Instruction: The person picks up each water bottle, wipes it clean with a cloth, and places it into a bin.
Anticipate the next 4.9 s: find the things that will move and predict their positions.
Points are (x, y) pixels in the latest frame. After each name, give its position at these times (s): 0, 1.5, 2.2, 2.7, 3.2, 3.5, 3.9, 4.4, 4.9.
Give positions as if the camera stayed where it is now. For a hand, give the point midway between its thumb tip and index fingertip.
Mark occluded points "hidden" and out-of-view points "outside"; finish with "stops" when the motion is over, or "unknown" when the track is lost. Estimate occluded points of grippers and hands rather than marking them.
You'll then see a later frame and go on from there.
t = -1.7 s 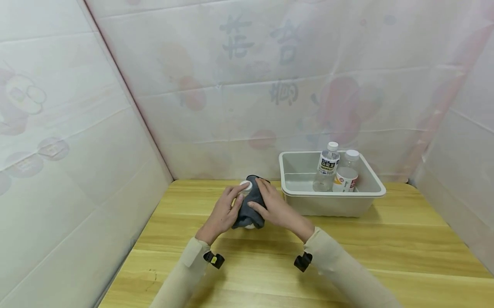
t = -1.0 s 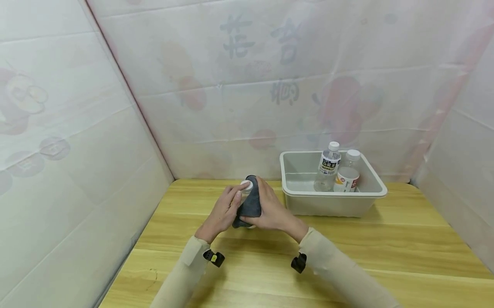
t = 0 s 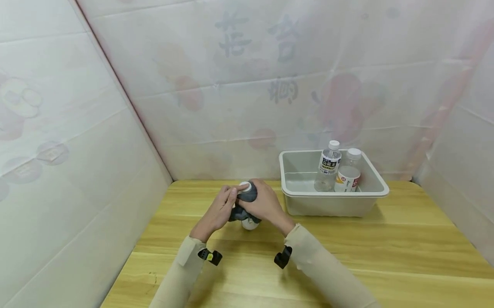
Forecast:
dark gray cloth: (246, 205) (247, 208) (250, 212) (249, 213) (250, 215) (250, 216) (251, 219) (252, 222) (253, 225)
right hand: (248, 193) (246, 198) (251, 203) (251, 203) (251, 206) (252, 207) (253, 208) (254, 212) (254, 216)

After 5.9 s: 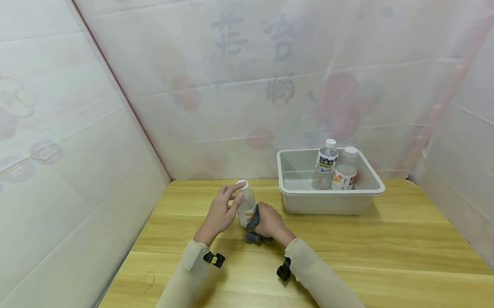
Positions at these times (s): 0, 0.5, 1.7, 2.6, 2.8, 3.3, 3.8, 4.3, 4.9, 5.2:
clear plastic bottle with white cap and red-white label: (246, 204) (245, 205) (244, 208) (250, 213) (252, 214) (256, 214) stops
dark gray cloth: (255, 227) (261, 225) (264, 217) (265, 210) (265, 210) (262, 211) (261, 214) stops
left hand: (251, 190) (251, 190) (250, 194) (254, 199) (256, 200) (259, 200) stops
right hand: (260, 222) (270, 221) (266, 208) (265, 201) (264, 201) (262, 201) (258, 204) (257, 206) stops

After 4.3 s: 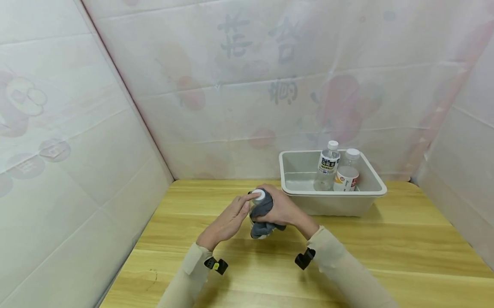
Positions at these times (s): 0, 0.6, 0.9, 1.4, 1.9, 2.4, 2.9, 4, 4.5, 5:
dark gray cloth: (263, 215) (264, 216) (264, 217) (265, 221) (266, 225) (266, 228) (267, 234) (280, 229) (281, 217) (269, 212)
right hand: (260, 206) (261, 207) (261, 209) (262, 211) (262, 214) (264, 217) (264, 223) (280, 223) (279, 210) (267, 203)

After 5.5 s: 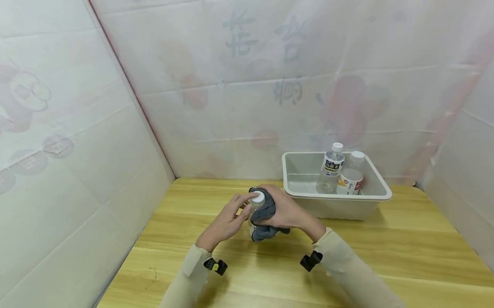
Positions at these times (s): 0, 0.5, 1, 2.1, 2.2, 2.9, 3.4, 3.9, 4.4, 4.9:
clear plastic bottle with white cap and red-white label: (257, 216) (258, 215) (259, 215) (260, 214) (260, 215) (260, 215) (260, 216) (259, 216) (247, 217) (241, 215)
dark gray cloth: (265, 215) (263, 217) (263, 219) (265, 225) (265, 227) (266, 231) (268, 237) (269, 238) (270, 231) (268, 233)
left hand: (263, 202) (262, 202) (263, 202) (264, 204) (264, 204) (265, 205) (267, 208) (267, 209) (257, 207) (249, 202)
right hand: (262, 206) (258, 209) (259, 211) (260, 216) (260, 216) (261, 221) (262, 228) (263, 230) (275, 227) (268, 227)

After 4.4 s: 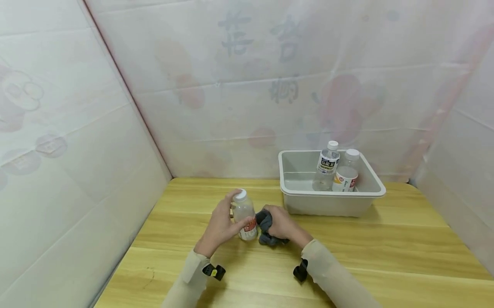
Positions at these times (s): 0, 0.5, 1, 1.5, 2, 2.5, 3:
clear plastic bottle with white cap and red-white label: (245, 216) (238, 213) (232, 207) (229, 200) (231, 198) (235, 188) (248, 179)
dark gray cloth: (267, 228) (266, 231) (262, 239) (264, 239) stops
left hand: (254, 205) (246, 201) (240, 195) (236, 190) (239, 188) (243, 179) (257, 168)
right hand: (272, 225) (265, 225) (257, 240) (251, 239) (250, 233) (260, 211) (294, 177)

